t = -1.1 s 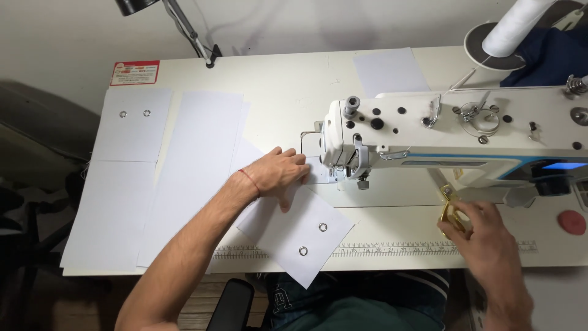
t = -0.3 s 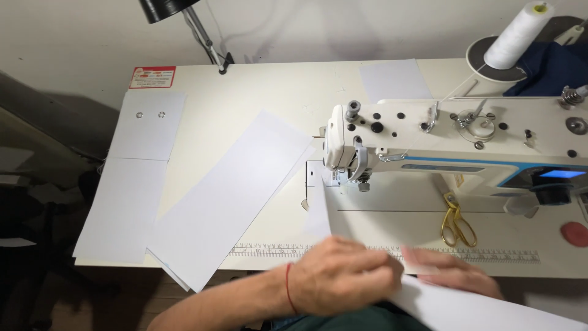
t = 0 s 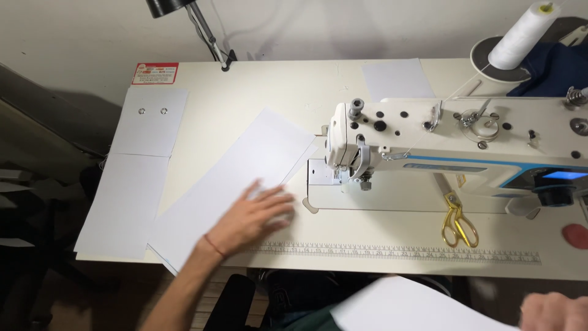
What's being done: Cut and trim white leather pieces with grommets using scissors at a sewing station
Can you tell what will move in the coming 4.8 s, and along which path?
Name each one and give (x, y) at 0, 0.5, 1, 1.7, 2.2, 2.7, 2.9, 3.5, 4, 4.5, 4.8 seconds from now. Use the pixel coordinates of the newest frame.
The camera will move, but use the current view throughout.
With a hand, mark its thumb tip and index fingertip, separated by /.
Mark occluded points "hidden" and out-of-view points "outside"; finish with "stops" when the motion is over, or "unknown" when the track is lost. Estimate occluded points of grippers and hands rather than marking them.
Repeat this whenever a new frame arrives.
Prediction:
white leather piece with two grommets: (413, 309) (330, 277) (335, 266) (306, 234) (303, 234) (301, 235) (300, 234) (300, 240) stops
stack of plain white leather strips: (231, 195) (208, 176) stops
left hand: (292, 228)/(301, 208) (296, 189)/(298, 170) (336, 258)/(330, 210) (317, 224)/(326, 179) (330, 237)/(331, 180) (329, 234)/(329, 178) (330, 235)/(329, 178) (331, 237)/(331, 178) (330, 241)/(330, 175) stops
right hand: (557, 328)/(556, 329) (356, 260)/(360, 224) (345, 207)/(342, 174) (341, 256)/(340, 223) (336, 253)/(337, 222) (336, 252)/(336, 222) (341, 250)/(339, 220) (374, 174)/(372, 164) (439, 193)/(450, 185) (491, 223)/(497, 201) (491, 224)/(497, 202)

